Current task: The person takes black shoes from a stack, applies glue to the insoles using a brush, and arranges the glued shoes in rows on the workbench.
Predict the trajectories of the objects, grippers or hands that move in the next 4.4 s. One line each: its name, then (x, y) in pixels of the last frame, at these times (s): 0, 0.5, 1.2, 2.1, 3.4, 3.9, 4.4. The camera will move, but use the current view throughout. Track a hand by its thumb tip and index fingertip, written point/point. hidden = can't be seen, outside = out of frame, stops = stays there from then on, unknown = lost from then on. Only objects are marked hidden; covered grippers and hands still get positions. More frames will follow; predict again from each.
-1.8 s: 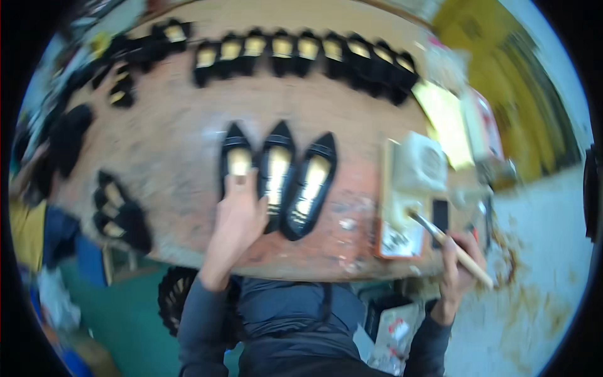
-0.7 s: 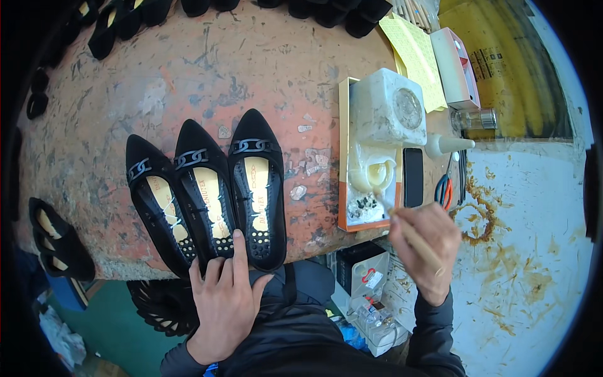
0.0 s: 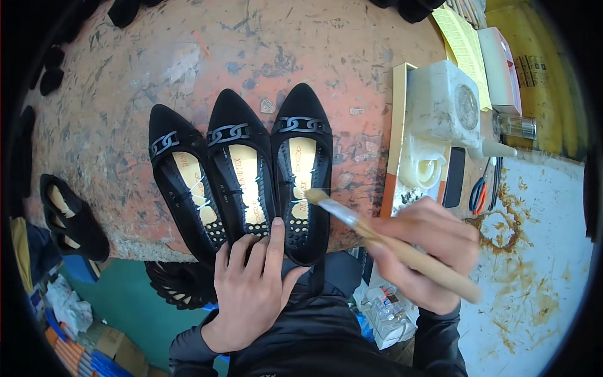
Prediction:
wooden-handled glue brush: (391, 244) (344, 273) (339, 280) (468, 225) (325, 260) (316, 236) (420, 239)
left hand: (301, 270)/(276, 220) (302, 273)/(278, 220) (304, 271)/(280, 221) (274, 267)/(263, 252) (291, 273)/(251, 216) (291, 273)/(252, 217) (249, 264)/(226, 217)
right hand: (372, 242)/(374, 226) (337, 278)/(322, 261) (329, 272)/(331, 253) (462, 212)/(465, 207) (310, 263)/(300, 251) (308, 227)/(305, 207) (406, 232)/(412, 214)

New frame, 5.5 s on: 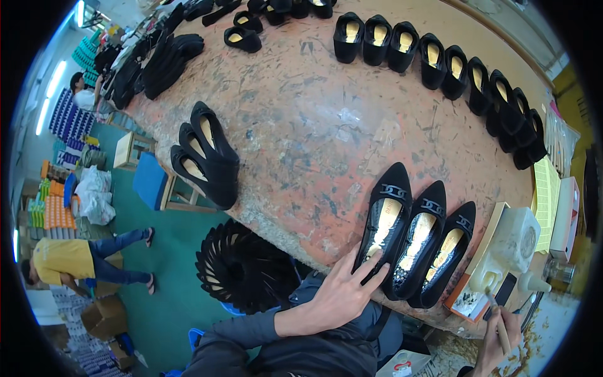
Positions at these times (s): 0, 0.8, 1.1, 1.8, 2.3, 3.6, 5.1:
wooden-handled glue brush: (499, 316) (416, 257) (393, 292) (386, 307) (493, 301) (506, 286) (500, 319)
black pointed shoe with chain buckle: (384, 224) (385, 224) (384, 223) (384, 223) (380, 221) (441, 54) (441, 54)
black pointed shoe with chain buckle: (416, 240) (416, 240) (416, 240) (416, 240) (418, 234) (464, 66) (464, 66)
black pointed shoe with chain buckle: (445, 254) (445, 254) (445, 254) (445, 254) (446, 252) (487, 80) (487, 80)
black pointed shoe with chain buckle: (215, 143) (215, 143) (215, 143) (215, 143) (215, 143) (224, 133) (427, 220)
black pointed shoe with chain buckle: (198, 153) (198, 153) (198, 153) (198, 153) (198, 153) (207, 142) (402, 192)
black pointed shoe with chain buckle: (194, 172) (194, 172) (194, 172) (194, 172) (194, 172) (197, 157) (357, 174)
left hand: (368, 291)/(384, 265) (366, 301)/(357, 232) (365, 302)/(356, 235) (363, 303)/(355, 236) (398, 322)/(419, 293) (224, 161)/(203, 154) (383, 275)/(391, 250)
right hand: (495, 310)/(498, 310) (402, 252)/(406, 240) (385, 292)/(384, 279) (373, 298)/(381, 280) (494, 296)/(495, 290) (513, 284)/(506, 278) (493, 310)/(498, 307)

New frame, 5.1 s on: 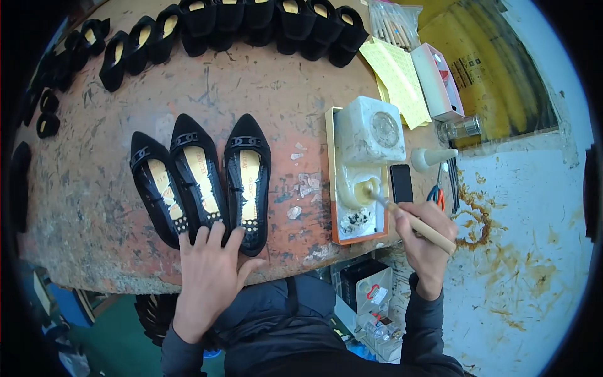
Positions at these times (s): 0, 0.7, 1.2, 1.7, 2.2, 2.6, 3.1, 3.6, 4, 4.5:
wooden-handled glue brush: (409, 220) (394, 236) (361, 248) (299, 275) (278, 229) (282, 242) (409, 205) (406, 235) (397, 239) (276, 237)
black pointed shoe with chain buckle: (248, 184) (258, 203) stops
black pointed shoe with chain buckle: (199, 179) (212, 208) stops
black pointed shoe with chain buckle: (159, 190) (184, 216) stops
left hand: (248, 259)/(237, 233) (266, 289)/(237, 246) (269, 289)/(239, 247) (273, 290)/(243, 246) (273, 291)/(242, 246) (268, 290)/(240, 249) (253, 283)/(241, 262) (252, 293)/(230, 262) (254, 296)/(214, 252) (264, 295)/(222, 250)
right hand: (393, 216)/(397, 211) (393, 226)/(395, 223) (354, 255)/(357, 236) (289, 279)/(283, 268) (272, 220)/(266, 204) (272, 239)/(272, 217) (398, 200)/(399, 194) (395, 225)/(396, 218) (384, 234)/(389, 227) (262, 241)/(257, 229)

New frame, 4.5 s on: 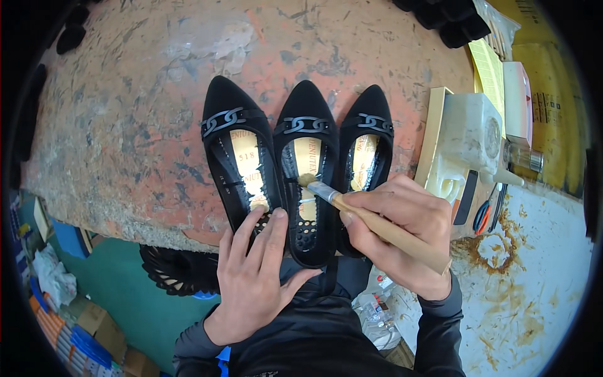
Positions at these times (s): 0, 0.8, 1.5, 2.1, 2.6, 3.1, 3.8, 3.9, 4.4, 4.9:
wooden-handled glue brush: (374, 223) (335, 207) (486, 239) (467, 250) (471, 248) (337, 216) (304, 200) (310, 209) (324, 265) (466, 243)
black pointed shoe with chain buckle: (365, 160) (365, 160) (365, 160) (365, 160) (365, 160) (365, 160) (365, 160) (365, 160) (365, 160) (379, 173)
black pointed shoe with chain buckle: (307, 172) (307, 172) (307, 172) (307, 172) (307, 172) (307, 172) (307, 172) (307, 172) (307, 172) (328, 157)
black pointed shoe with chain buckle: (242, 160) (242, 160) (242, 160) (268, 166) (268, 172) (264, 169) (264, 163) (264, 163) (264, 163) (272, 159)
left hand: (311, 273)/(280, 214) (310, 272)/(280, 211) (269, 259)/(276, 217) (271, 258)/(285, 218) (287, 261)/(242, 199) (299, 267)/(242, 193) (298, 268)/(237, 193) (295, 268)/(234, 195) (292, 264)/(279, 236) (349, 245)/(345, 226)
right hand: (352, 222)/(354, 207) (321, 198)/(322, 178) (488, 226)/(485, 224) (463, 239)/(469, 233) (462, 240)/(467, 233) (316, 216)/(314, 201) (296, 183)/(287, 163) (302, 200)/(296, 179) (301, 242)/(307, 227) (467, 233)/(468, 219)

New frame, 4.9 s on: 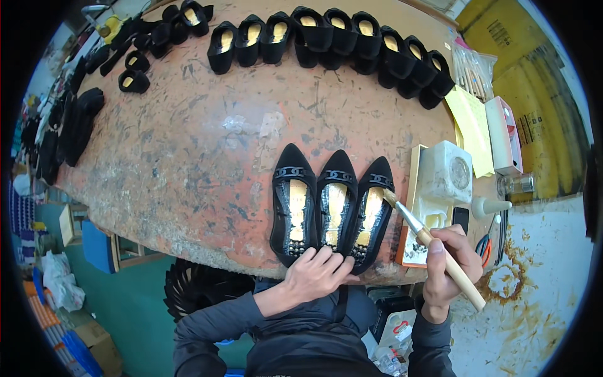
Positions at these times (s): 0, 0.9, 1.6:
wooden-handled glue brush: (433, 248) (456, 227) (457, 237)
black pointed shoe with chain buckle: (369, 214) (343, 197) (274, 33)
black pointed shoe with chain buckle: (334, 207) (307, 193) (246, 29)
black pointed shoe with chain buckle: (294, 205) (261, 190) (218, 32)
left hand: (353, 276)/(348, 259) (336, 267)/(315, 248) (265, 51)/(257, 24)
right hand: (432, 240)/(432, 230) (462, 222)/(457, 210) (458, 232)/(458, 226)

